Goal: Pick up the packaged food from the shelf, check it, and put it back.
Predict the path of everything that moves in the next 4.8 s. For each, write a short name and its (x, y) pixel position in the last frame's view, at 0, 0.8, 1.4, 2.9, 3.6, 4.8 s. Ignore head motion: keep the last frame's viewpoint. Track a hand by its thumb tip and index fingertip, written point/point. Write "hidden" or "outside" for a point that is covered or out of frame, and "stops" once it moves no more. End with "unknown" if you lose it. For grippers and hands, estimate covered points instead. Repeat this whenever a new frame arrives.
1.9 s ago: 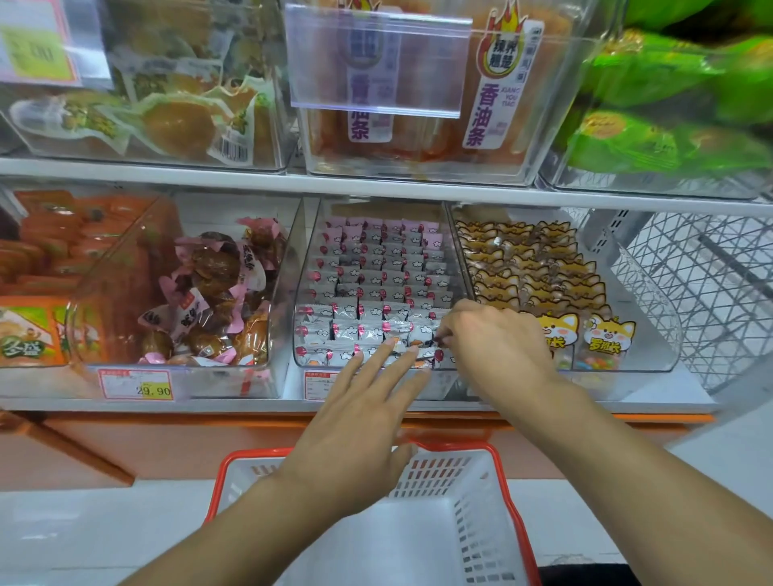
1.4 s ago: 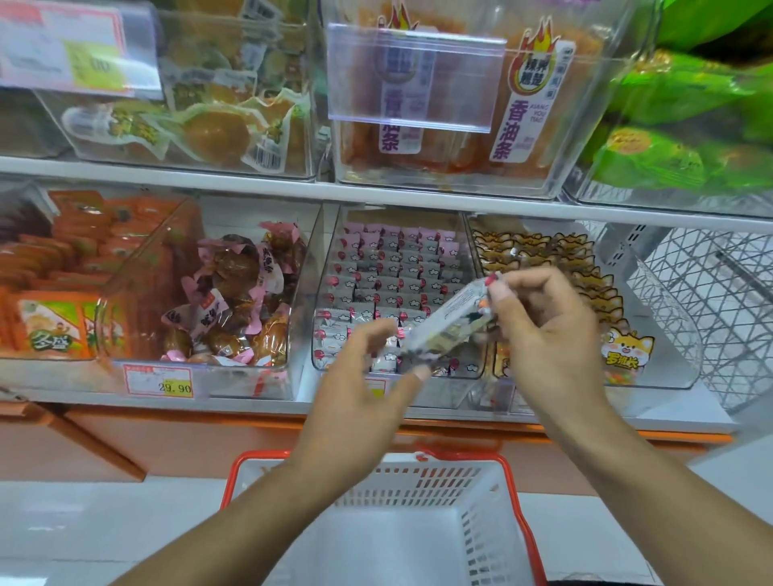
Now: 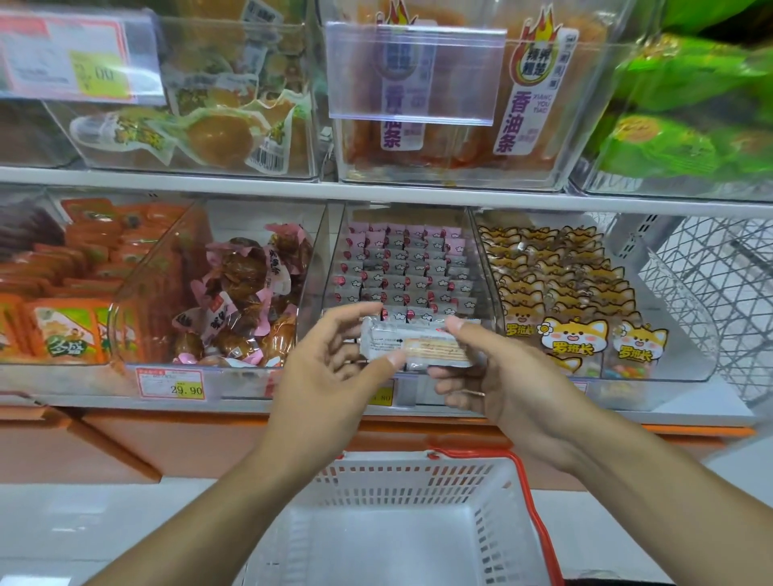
small silver and yellow snack packet: (418, 346) (447, 331) (473, 326) hidden hidden hidden
small silver and yellow snack packet: hidden hidden hidden (437, 317) (404, 346) (411, 344)
left hand: (403, 355)/(389, 312) (401, 344)/(409, 381) (438, 430)/(438, 355) (387, 337)/(386, 318) (341, 324)/(357, 342) (377, 323)/(390, 349)
right hand: (445, 321)/(420, 344) (463, 318)/(470, 304) (464, 330)/(471, 303) (490, 295)/(482, 296) (427, 357)/(431, 304) (437, 342)/(428, 325)

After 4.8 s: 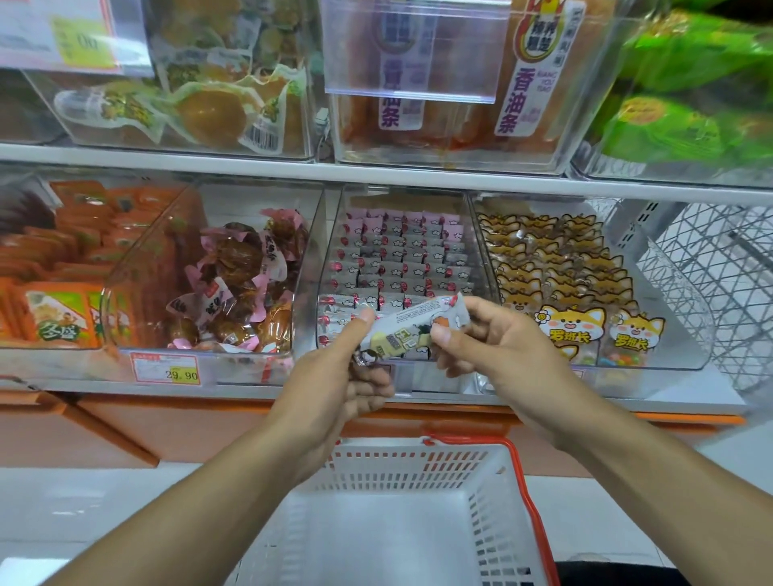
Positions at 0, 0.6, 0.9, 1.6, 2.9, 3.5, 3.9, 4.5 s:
small silver and yellow snack packet: (408, 330) (416, 316) (408, 314) (412, 310) (440, 325) hidden hidden hidden
small silver and yellow snack packet: hidden hidden hidden hidden hidden (416, 320) (420, 304) (411, 300)
left hand: (374, 309)/(387, 335) (378, 312)/(375, 316) (354, 311)/(356, 330) (345, 308)/(367, 308) (417, 408)/(422, 340) (416, 411)/(421, 338) (382, 326)/(376, 309) (351, 312)/(365, 311)
right hand: (435, 328)/(426, 312) (463, 308)/(449, 299) (460, 311)/(449, 305) (475, 304)/(467, 302) (447, 324)/(440, 320) (425, 302)/(425, 306) (462, 276)/(460, 281) (471, 289)/(464, 289)

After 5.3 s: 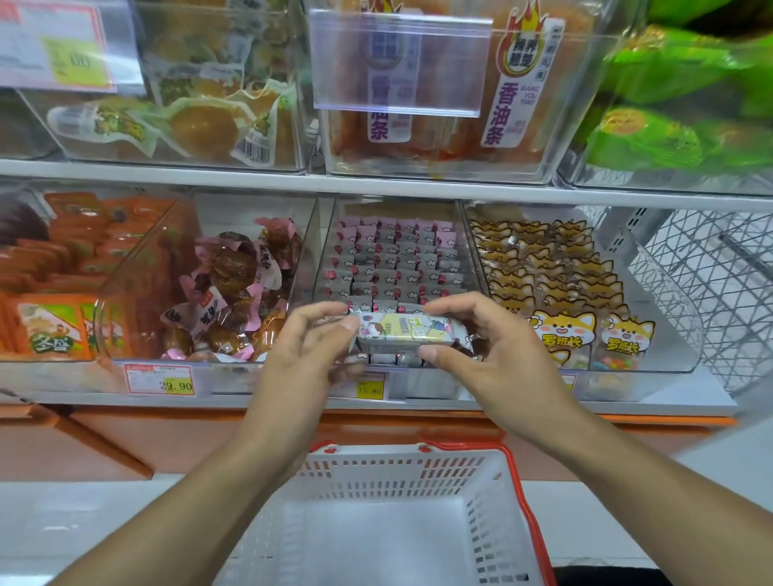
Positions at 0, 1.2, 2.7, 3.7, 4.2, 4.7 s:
small silver and yellow snack packet: hidden hidden hidden (405, 301) (387, 318) (399, 339)
left hand: (358, 322)/(353, 310) (368, 323)/(369, 349) (402, 410)/(402, 332) (367, 337)/(347, 314) (326, 324)/(338, 327) (345, 332)/(364, 311)
right hand: (420, 348)/(424, 312) (438, 319)/(433, 315) (410, 331)/(397, 320) (457, 287)/(452, 286) (442, 308)/(440, 307) (432, 324)/(428, 315)

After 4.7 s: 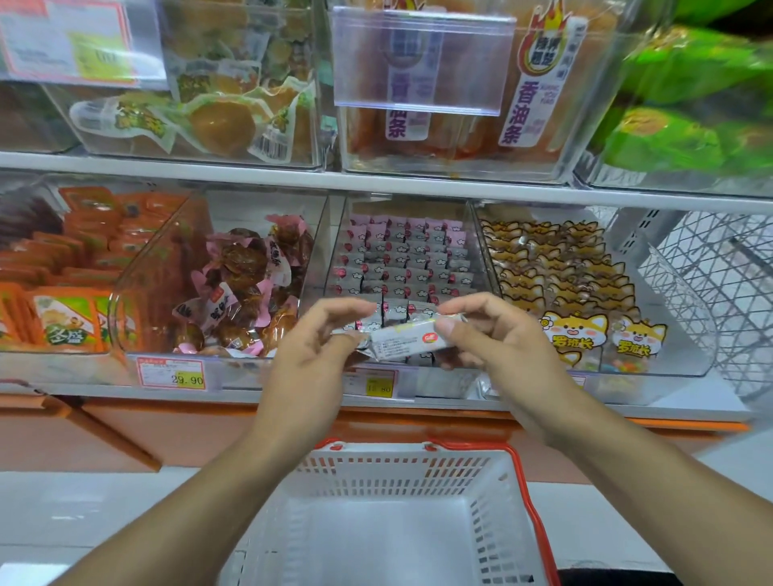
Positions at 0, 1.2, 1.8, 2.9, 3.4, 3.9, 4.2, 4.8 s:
small silver and yellow snack packet: (411, 337) (427, 300) (395, 331) hidden hidden hidden hidden hidden
small silver and yellow snack packet: hidden hidden hidden (394, 291) (397, 327) (409, 337) (408, 343) (398, 317)
left hand: (356, 329)/(376, 309) (372, 335)/(380, 344) (399, 407)/(399, 337) (376, 351)/(371, 345) (336, 321)/(339, 344) (354, 316)/(361, 310) (398, 360)/(387, 323) (351, 309)/(375, 364)
right hand: (444, 322)/(440, 313) (456, 293)/(456, 277) (401, 327)/(390, 315) (446, 271)/(439, 274) (452, 316)/(446, 315) (436, 324)/(430, 307) (437, 314)/(412, 343) (427, 304)/(427, 298)

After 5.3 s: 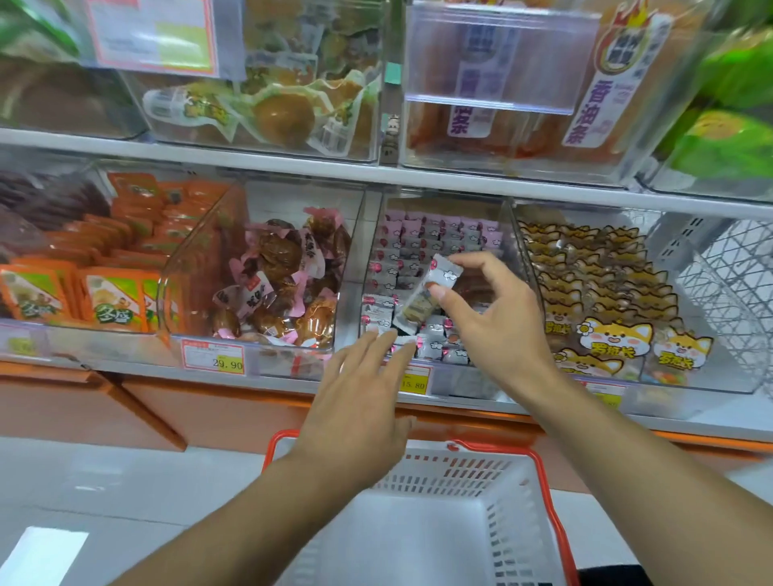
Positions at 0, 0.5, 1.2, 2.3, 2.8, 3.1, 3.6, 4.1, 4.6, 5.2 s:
small silver and yellow snack packet: (426, 294) (403, 330) hidden hidden hidden hidden hidden hidden hidden hidden
small silver and yellow snack packet: hidden hidden (409, 270) (450, 317) (449, 329) (461, 328) (443, 334) (462, 319) (417, 306) (399, 288)
left hand: (424, 405)/(418, 324) (421, 408)/(416, 333) (420, 399)/(418, 338) (394, 315)/(395, 322) (394, 320)/(394, 323) (438, 353)/(424, 303) (410, 309)/(426, 342) (414, 338)/(405, 337) (402, 376)/(376, 335) (388, 378)/(377, 320)
right hand: (434, 285)/(445, 265) (396, 318)/(399, 314) (451, 243)/(449, 244) (510, 304)/(514, 324) (473, 352)/(474, 308) (490, 315)/(473, 317) (490, 326)/(471, 292) (490, 305)/(492, 300) (438, 285)/(440, 277) (411, 260)/(413, 259)

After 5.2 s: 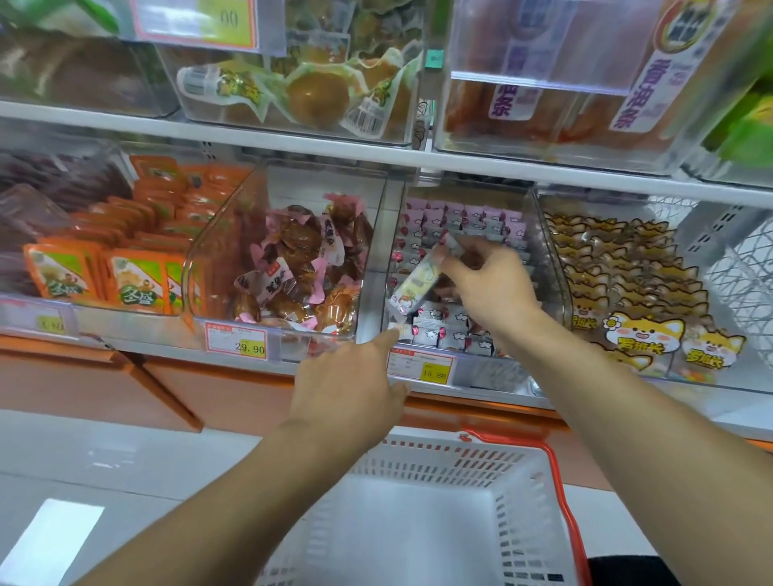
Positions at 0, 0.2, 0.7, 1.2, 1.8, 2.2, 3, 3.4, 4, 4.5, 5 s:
small silver and yellow snack packet: (423, 277) (420, 272) (405, 303) hidden hidden hidden hidden hidden hidden hidden hidden
small silver and yellow snack packet: hidden hidden hidden (404, 304) (477, 265) (472, 302) (470, 310) (470, 320) (480, 319) (486, 320) (477, 315)
left hand: (410, 367)/(399, 309) (413, 369)/(397, 307) (413, 366)/(398, 296) (410, 368)/(396, 282) (420, 355)/(404, 281) (436, 307)/(424, 299) (405, 300)/(407, 305) (402, 307)/(409, 308) (462, 331)/(449, 309) (451, 304)/(444, 316) (431, 310)/(421, 308)
right hand: (436, 249)/(438, 247) (422, 260)/(433, 233) (408, 299)/(403, 303) (412, 294)/(409, 296) (536, 250)/(526, 255) (521, 302)/(516, 303) (528, 304)/(522, 304) (491, 343)/(496, 299) (525, 301)/(483, 310) (513, 316)/(497, 309) (525, 303)/(505, 311)

